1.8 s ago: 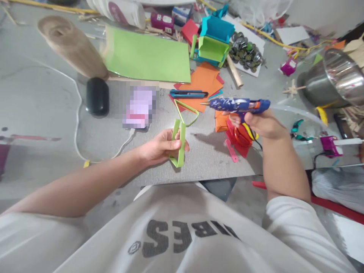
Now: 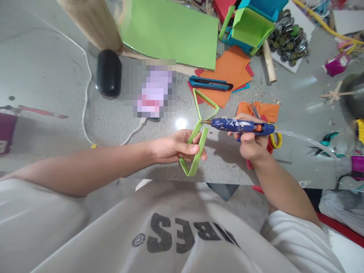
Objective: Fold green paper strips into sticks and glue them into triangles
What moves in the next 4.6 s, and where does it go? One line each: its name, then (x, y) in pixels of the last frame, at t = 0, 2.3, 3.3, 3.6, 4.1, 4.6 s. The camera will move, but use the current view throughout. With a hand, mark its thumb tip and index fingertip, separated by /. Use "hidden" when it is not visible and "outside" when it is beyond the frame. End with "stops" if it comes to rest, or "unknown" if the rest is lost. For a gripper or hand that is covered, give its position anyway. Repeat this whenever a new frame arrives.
blue hot glue gun: (241, 127) (303, 116) (303, 116) (303, 116) hidden hidden
left hand: (208, 150)/(192, 149) (207, 158)/(193, 143) (195, 157)/(196, 137) (186, 159)/(191, 142) (184, 161)/(184, 148) (191, 165)/(186, 150)
right hand: (243, 136)/(231, 138) (320, 91)/(319, 100) (196, 153)/(198, 156) (193, 162)/(193, 165) (189, 165)/(188, 169) (183, 163)/(189, 160)

